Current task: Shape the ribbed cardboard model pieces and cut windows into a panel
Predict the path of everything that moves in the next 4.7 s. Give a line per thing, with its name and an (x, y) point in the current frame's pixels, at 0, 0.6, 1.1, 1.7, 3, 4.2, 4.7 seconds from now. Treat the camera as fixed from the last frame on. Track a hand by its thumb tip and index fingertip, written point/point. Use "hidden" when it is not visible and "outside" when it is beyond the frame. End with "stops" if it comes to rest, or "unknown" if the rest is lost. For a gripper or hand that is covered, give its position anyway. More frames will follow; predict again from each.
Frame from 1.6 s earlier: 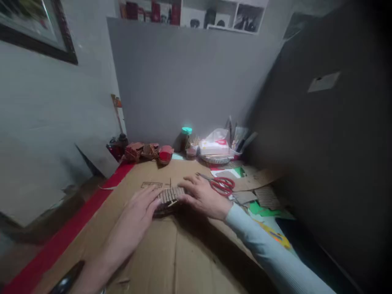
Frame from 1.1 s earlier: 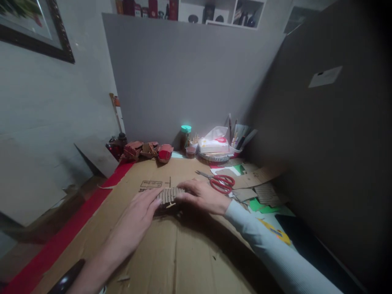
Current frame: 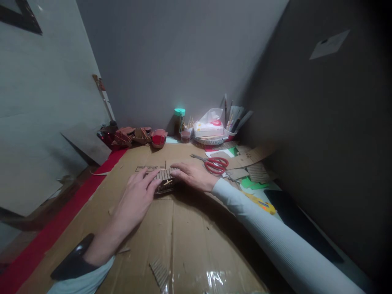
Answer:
ribbed cardboard panel with windows: (164, 177) (166, 177) (166, 175) (168, 175) (169, 183) (158, 179) (156, 182)
right hand: (171, 175)/(169, 169) (177, 170)/(175, 165) (170, 182)/(172, 186) (167, 183)/(171, 186) (184, 173)/(182, 165) (176, 175)/(170, 163) (174, 178)/(168, 165)

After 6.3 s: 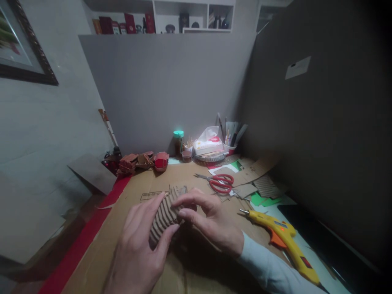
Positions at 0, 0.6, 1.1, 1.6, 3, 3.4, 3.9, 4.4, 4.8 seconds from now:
ribbed cardboard panel with windows: (167, 215) (157, 203) (173, 211) (173, 213) (168, 211) (172, 215) (163, 210) (165, 217) (164, 212)
left hand: (170, 222)/(165, 196) (151, 206)/(135, 181) (167, 220)/(151, 192) (167, 225)/(152, 196) (169, 219)/(148, 196) (175, 225)/(145, 190) (166, 221)/(166, 211) (167, 220)/(166, 210) (168, 224)/(165, 210)
right hand: (180, 211)/(172, 206) (183, 219)/(175, 206) (188, 210)/(186, 186) (188, 209)/(185, 219) (177, 219)/(184, 186) (180, 222)/(184, 198) (178, 220)/(187, 195) (177, 226)/(186, 192) (176, 230)/(170, 208)

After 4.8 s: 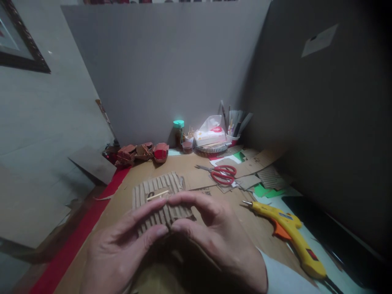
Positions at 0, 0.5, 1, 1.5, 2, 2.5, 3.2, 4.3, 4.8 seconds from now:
ribbed cardboard panel with windows: (161, 205) (161, 206) (165, 201) (165, 198) (168, 213) (167, 219) (167, 222) hidden hidden
left hand: (166, 218)/(163, 203) (165, 219)/(162, 208) (160, 212)/(159, 201) (162, 214)/(159, 207) (162, 210)/(153, 194) (156, 206)/(144, 182) (165, 213)/(156, 192) unknown
right hand: (174, 223)/(168, 200) (174, 225)/(167, 209) (176, 216)/(173, 200) (176, 220)/(163, 213) (179, 214)/(184, 197) (189, 198)/(182, 184) (184, 208)/(174, 204) (214, 167)/(203, 177) (191, 196)/(196, 184)

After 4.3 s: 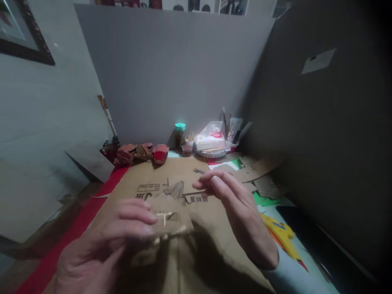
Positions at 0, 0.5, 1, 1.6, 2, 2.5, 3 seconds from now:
ribbed cardboard panel with windows: hidden hidden (175, 212) (159, 206) (162, 206) (163, 208) (165, 210)
right hand: (214, 174)/(203, 183) (191, 201)/(195, 189) (186, 212)/(186, 192) (179, 232)/(172, 237) (183, 231)/(174, 242) (180, 232)/(178, 246) (176, 232)/(180, 253)

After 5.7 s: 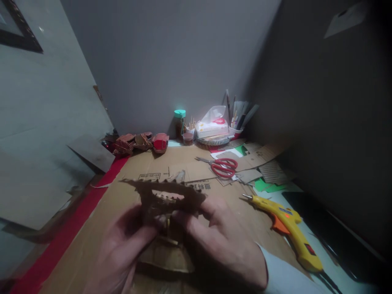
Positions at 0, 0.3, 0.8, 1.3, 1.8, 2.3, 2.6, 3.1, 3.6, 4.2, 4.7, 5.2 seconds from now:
ribbed cardboard panel with windows: (167, 216) (166, 224) (163, 248) (164, 236) (174, 230) (167, 202) (166, 200) (140, 193) (156, 184) (160, 190) (162, 193) (164, 195)
right hand: (178, 215)/(155, 213) (180, 217)/(159, 230) (179, 219)/(149, 217) (184, 214)/(165, 198) (188, 205)/(171, 188) (190, 190)/(183, 167) (174, 194)/(173, 167) (235, 137)/(230, 141) (165, 192)/(165, 171) (170, 195)/(169, 182) (172, 197)/(170, 183) (175, 201)/(173, 186)

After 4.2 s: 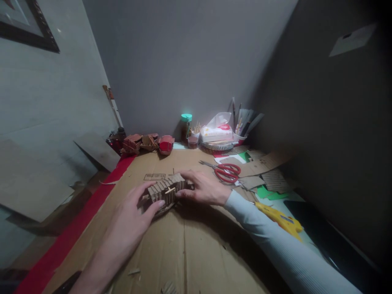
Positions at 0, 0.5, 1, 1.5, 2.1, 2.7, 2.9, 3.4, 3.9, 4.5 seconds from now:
ribbed cardboard panel with windows: (167, 190) (169, 193) (170, 196) (166, 192) (165, 194) (171, 194) stops
cardboard boat hull: (164, 207) hidden hidden hidden hidden (171, 213) stops
left hand: (162, 196)/(158, 185) (167, 198)/(162, 185) (166, 201)/(165, 184) (161, 195)/(157, 177) (160, 196)/(159, 180) (162, 197)/(165, 183) (161, 196)/(166, 182) (163, 200)/(168, 183) (167, 199)/(169, 182) (163, 197)/(166, 185)
right hand: (176, 195)/(175, 183) (179, 197)/(176, 184) (181, 202)/(179, 188) (177, 194)/(175, 179) (180, 196)/(175, 182) (188, 199)/(183, 188) (188, 198)/(184, 189) (183, 190)/(184, 194) (185, 180)/(181, 190) (184, 186)/(179, 182)

